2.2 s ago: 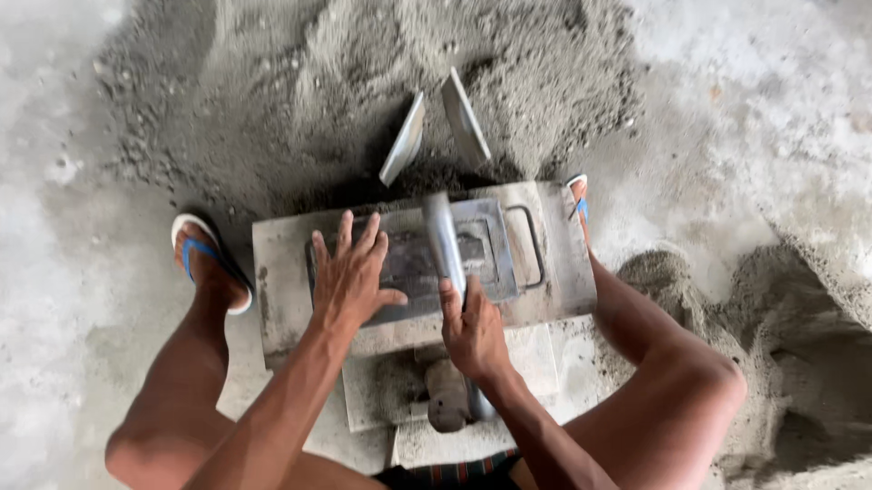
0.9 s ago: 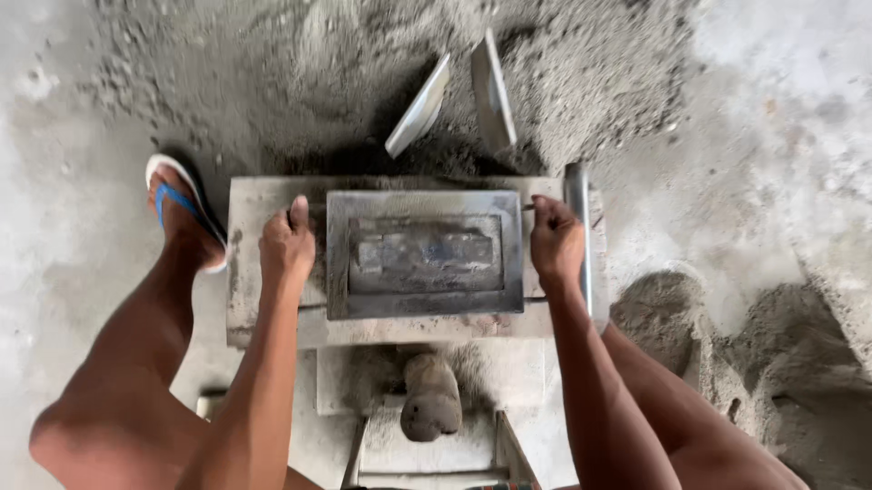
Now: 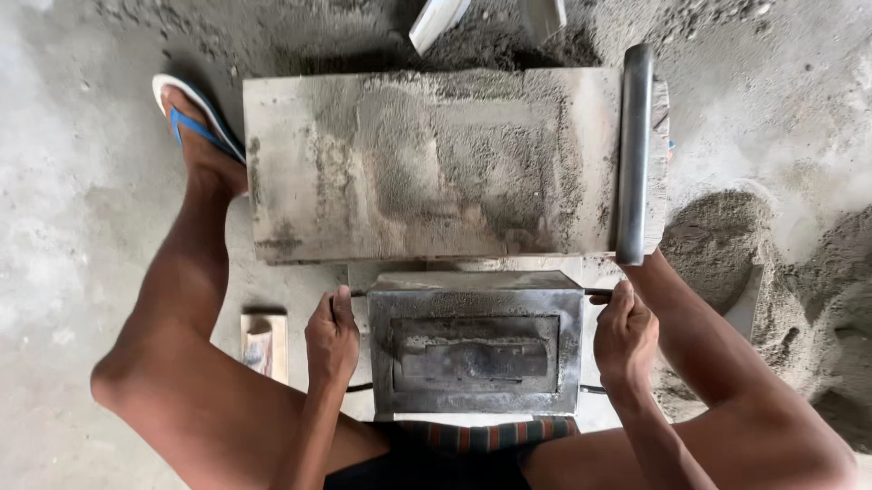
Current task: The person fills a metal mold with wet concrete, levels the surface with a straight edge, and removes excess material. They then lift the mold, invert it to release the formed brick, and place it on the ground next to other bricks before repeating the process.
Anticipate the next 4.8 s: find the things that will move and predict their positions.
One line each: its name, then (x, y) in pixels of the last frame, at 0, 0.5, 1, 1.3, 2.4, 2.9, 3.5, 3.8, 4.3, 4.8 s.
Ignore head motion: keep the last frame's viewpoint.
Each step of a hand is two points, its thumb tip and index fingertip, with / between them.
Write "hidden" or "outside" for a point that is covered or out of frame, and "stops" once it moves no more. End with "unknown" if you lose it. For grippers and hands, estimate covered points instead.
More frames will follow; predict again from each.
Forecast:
metal brick mold with handles: (476, 346) (474, 340) (477, 349) (474, 344) (468, 328) (460, 303) stops
metal press lid with raised ridge: (474, 354) (471, 347) (477, 357) (472, 350) (482, 353) (482, 353) (472, 329) (350, 176) (297, 164) (305, 140)
left hand: (342, 300)/(351, 334) (342, 290)/(355, 323) (336, 300)/(361, 326) (335, 295)/(358, 324) (379, 305)/(383, 321) (486, 378)/(470, 344) (493, 380)/(473, 322) (374, 213)/(325, 186) (322, 196)/(287, 185) (375, 308)/(410, 316)
right hand: (632, 302)/(597, 320) (584, 302)/(559, 317) (597, 304)/(577, 318) (618, 316)/(617, 327) (567, 319)/(566, 323) (596, 382)/(591, 342) (563, 390)/(566, 332) (385, 177)/(377, 119) (439, 170)/(429, 159) (565, 316)/(535, 325)

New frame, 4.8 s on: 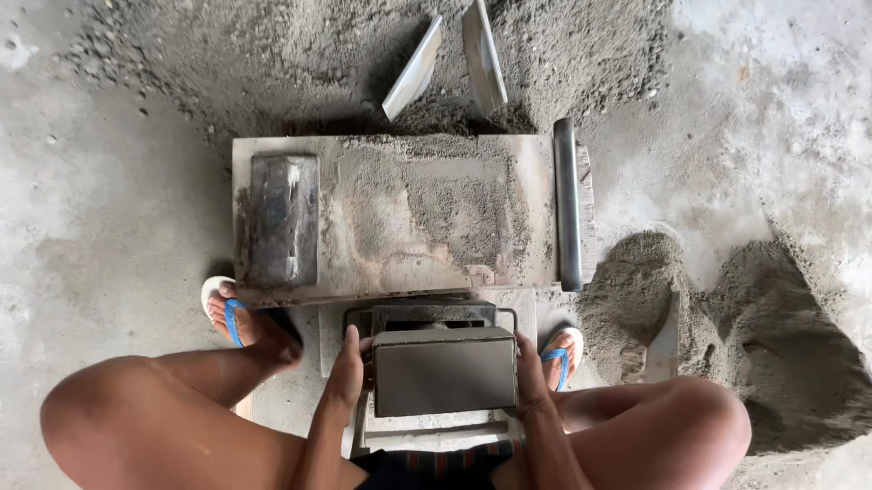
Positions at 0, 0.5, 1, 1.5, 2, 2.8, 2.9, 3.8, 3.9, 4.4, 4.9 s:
molded concrete brick: (444, 372) (385, 184) hidden hidden hidden outside outside outside outside outside outside
left hand: (350, 337)/(380, 347) (159, 157)/(263, 166) unknown
right hand: (515, 338)/(491, 348) (503, 79)/(454, 114) unknown

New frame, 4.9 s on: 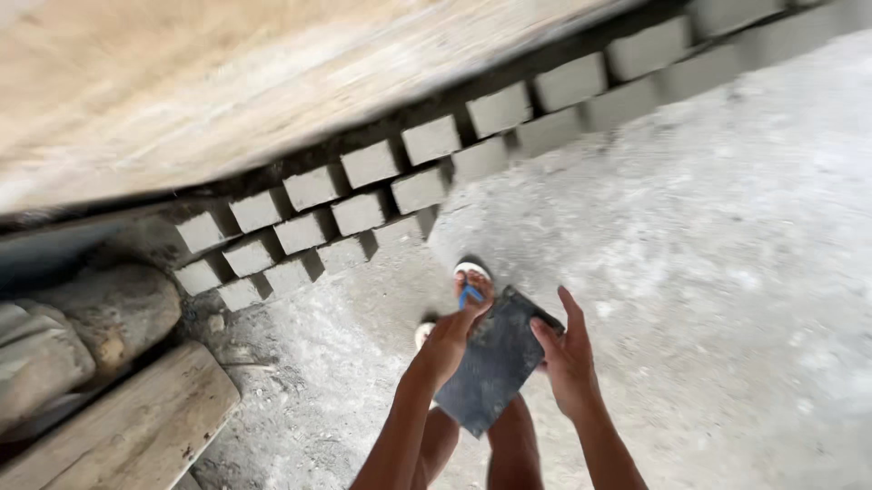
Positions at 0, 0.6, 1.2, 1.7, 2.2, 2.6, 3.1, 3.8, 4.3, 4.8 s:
flat dark base plate: (496, 359) outside outside outside outside outside outside outside stops
left hand: (470, 315)/(494, 307) outside outside outside outside outside outside outside outside outside
right hand: (540, 324)/(560, 297) outside outside outside outside outside outside outside outside outside

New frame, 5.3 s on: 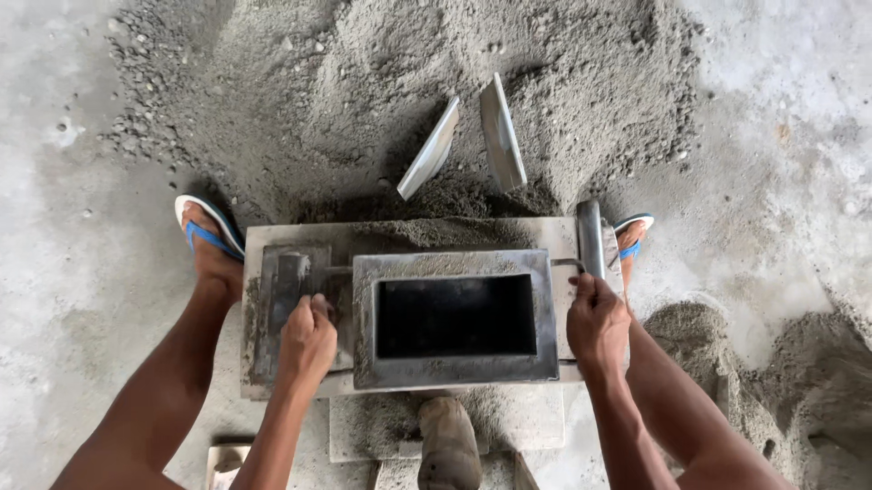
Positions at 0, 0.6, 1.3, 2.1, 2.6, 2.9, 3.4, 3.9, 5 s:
metal brick mold with handles: (455, 318) (452, 294) (451, 310) stops
metal scraper plate: (428, 148) (428, 148) (428, 148) outside (400, 58) (373, 124) (381, 127) (400, 184) (333, 228)
metal scraper plate: (503, 132) (503, 132) (503, 132) outside (466, 60) (509, 101) (522, 154) (560, 171) (520, 197)
left hand: (320, 301)/(325, 310) (320, 286)/(333, 299) (427, 173)/(404, 157) outside (388, 99)/(386, 89) (375, 154)/(376, 163) (386, 141)/(389, 143) (391, 221)/(384, 190) (340, 263)/(327, 239)
right hand: (589, 278)/(572, 287) (583, 269)/(567, 274) (531, 160)/(548, 145) outside (482, 84)/(482, 82) (509, 123)/(511, 147) (517, 174)/(515, 187) (568, 222)/(555, 235) (532, 201)/(531, 203)

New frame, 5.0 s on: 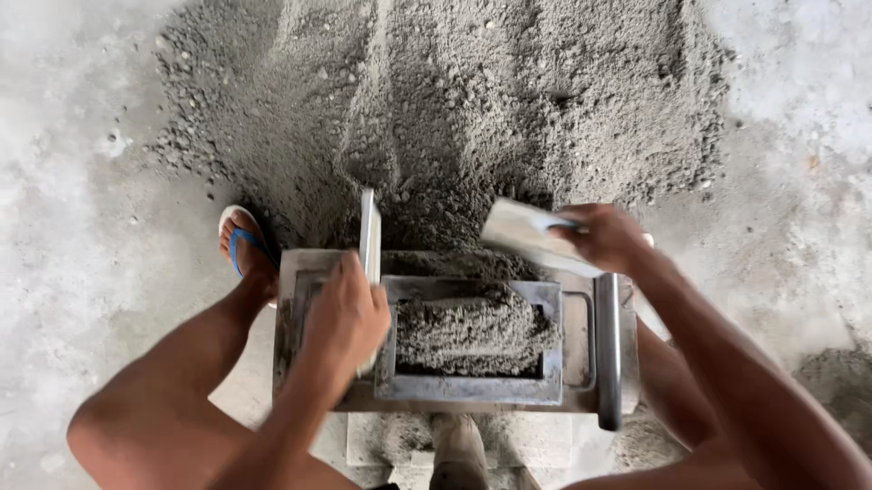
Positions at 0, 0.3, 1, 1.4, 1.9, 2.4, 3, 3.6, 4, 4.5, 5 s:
metal scraper plate: (369, 265) (360, 264) (417, 292) (423, 306) (454, 285) (415, 315) (405, 267) (450, 149) (455, 180) stops
metal scraper plate: (538, 237) (477, 230) (472, 345) (557, 328) (498, 359) (512, 325) (565, 337) (549, 147) (540, 182) stops
left hand: (373, 296)/(362, 270) (369, 310)/(356, 285) (409, 350)/(399, 304) (419, 371)/(408, 328) (418, 326)/(442, 300) (427, 378)/(403, 337) (366, 330)/(406, 287) (437, 168)/(430, 145) (384, 234)/(371, 249) (356, 295)/(364, 304) (351, 298)/(361, 306)
right hand: (550, 242)/(548, 242) (487, 234)/(486, 234) (518, 348)/(476, 335) (568, 400)/(553, 333) (547, 376)/(528, 361) (547, 394)/(536, 342) (602, 392)/(596, 388) (551, 177)/(562, 168) (616, 291)/(592, 324) (613, 313)/(564, 336) (592, 320)/(587, 306)

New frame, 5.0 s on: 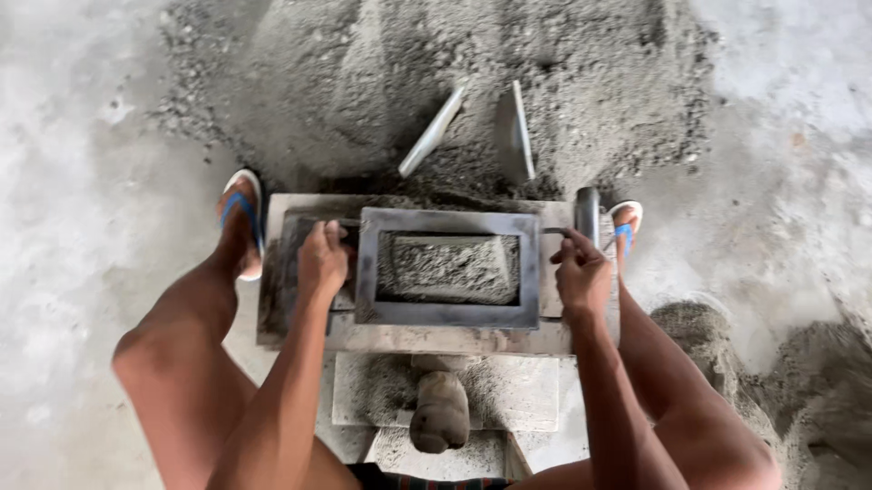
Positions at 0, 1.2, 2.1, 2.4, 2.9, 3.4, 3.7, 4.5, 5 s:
steel pipe: (587, 252) hidden (596, 271) (608, 260) (674, 217) (541, 298) (517, 278) (473, 323) (563, 296)
wooden tamper block: hidden (198, 420) (485, 242) (478, 243) (470, 263) (448, 263) (441, 263) (450, 253) (456, 255)
left hand: (333, 227)/(343, 240) (208, 428)/(183, 412) (535, 278)/(516, 230) (532, 282)/(521, 237) (487, 300)/(474, 234) (409, 311)/(409, 232) (407, 315)/(405, 238) (419, 315)/(409, 233) (484, 297)/(474, 248)
right hand: (570, 250)/(565, 238) (104, 357)/(105, 357) (576, 255)/(606, 250) (592, 244)/(607, 255) (644, 218)/(635, 227) (516, 299)/(505, 311) (501, 281)/(479, 328) (480, 318)/(461, 368) (583, 307)/(586, 307)

